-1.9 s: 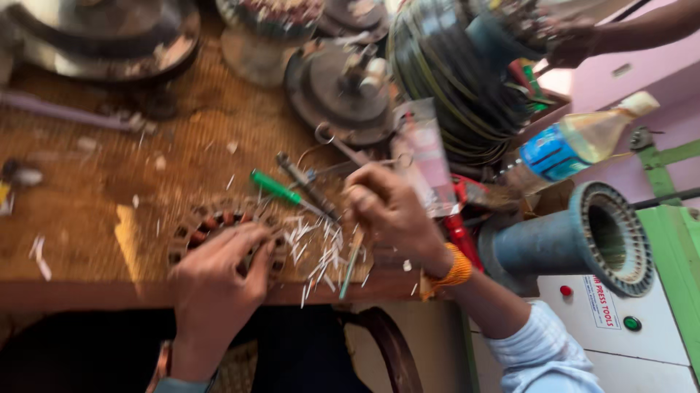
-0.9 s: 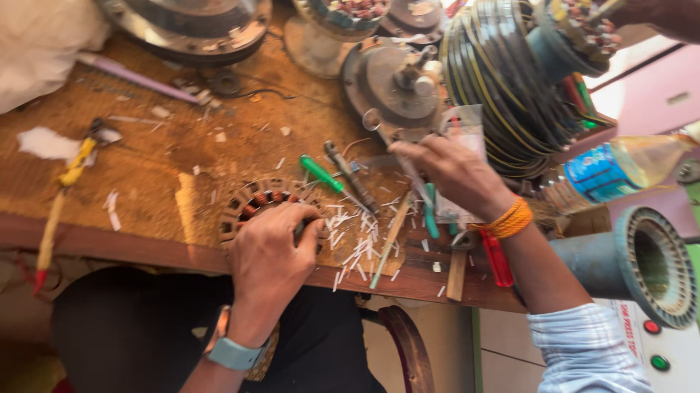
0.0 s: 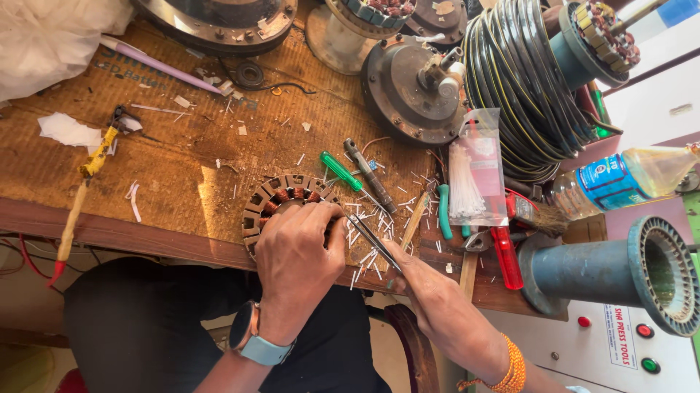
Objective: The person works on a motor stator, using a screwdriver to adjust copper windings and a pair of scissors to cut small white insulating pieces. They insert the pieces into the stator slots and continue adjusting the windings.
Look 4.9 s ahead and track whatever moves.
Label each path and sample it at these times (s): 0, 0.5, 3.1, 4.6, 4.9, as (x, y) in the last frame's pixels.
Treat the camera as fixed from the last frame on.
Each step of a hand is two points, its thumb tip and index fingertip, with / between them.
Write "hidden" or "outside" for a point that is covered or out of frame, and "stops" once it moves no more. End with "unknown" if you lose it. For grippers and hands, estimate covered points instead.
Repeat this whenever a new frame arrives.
left hand: (343, 219)/(338, 216) (341, 220)/(338, 215) outside (82, 296)/(99, 301) (81, 287)/(98, 296)
right hand: (417, 297)/(387, 236) (403, 290)/(384, 238) unknown

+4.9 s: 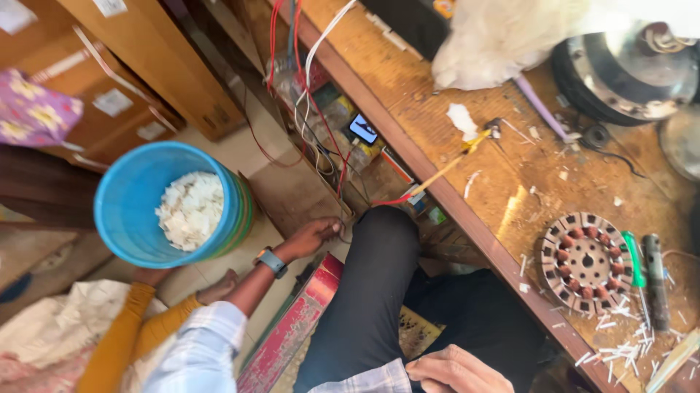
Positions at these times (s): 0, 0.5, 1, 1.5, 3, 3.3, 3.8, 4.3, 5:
yellow taped probe with red lead: (457, 159) (457, 159) (457, 159) (457, 159) (457, 159) (457, 159) (450, 173) outside (650, 344)
thin grey wire with yellow tape: (341, 227) (349, 214) (348, 207) (320, 181) (372, 368) (386, 300) (352, 289) (356, 307) hidden
left hand: (356, 219)/(354, 231) (364, 196)/(367, 206) (338, 161)/(343, 176) (268, 101)/(283, 122) (330, 321)/(336, 317) (371, 309)/(399, 283) (339, 288)/(361, 278) (360, 287)/(368, 273) (636, 264)/(640, 257)
right hand: (423, 370)/(424, 361) outside (465, 385)/(457, 377) (357, 241)/(363, 207) (561, 322)/(546, 282) (399, 321)/(385, 318) (457, 152)/(489, 117) outside (612, 286)/(609, 280)

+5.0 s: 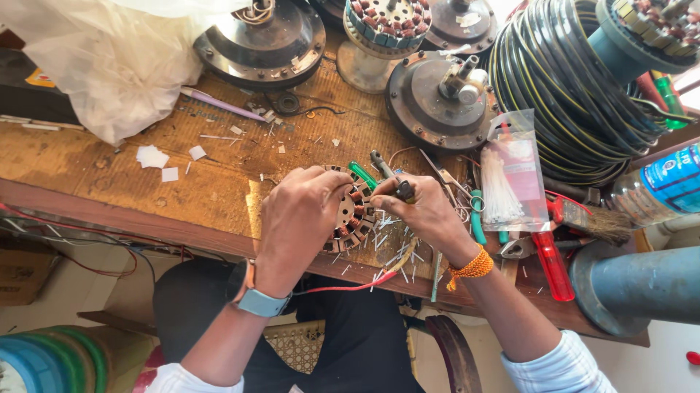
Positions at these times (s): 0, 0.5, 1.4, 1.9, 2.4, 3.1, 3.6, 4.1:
yellow taped probe with red lead: (413, 229) (414, 234) (406, 236) (403, 236) (401, 238) (415, 226) (400, 239) (396, 243)
left hand: (346, 187)/(348, 179) (352, 197)/(350, 195) (355, 210)/(362, 200) (354, 212)/(363, 202) (366, 211)/(363, 207) (364, 208)/(356, 205) (365, 210)/(357, 207) (366, 214)/(358, 208)
right hand: (376, 203)/(377, 199) (378, 205)/(380, 203) (373, 208)/(378, 201) (371, 203)/(379, 199) (371, 204)/(379, 197) (403, 205)/(408, 178) (391, 216)/(394, 202) (388, 221)/(389, 208)

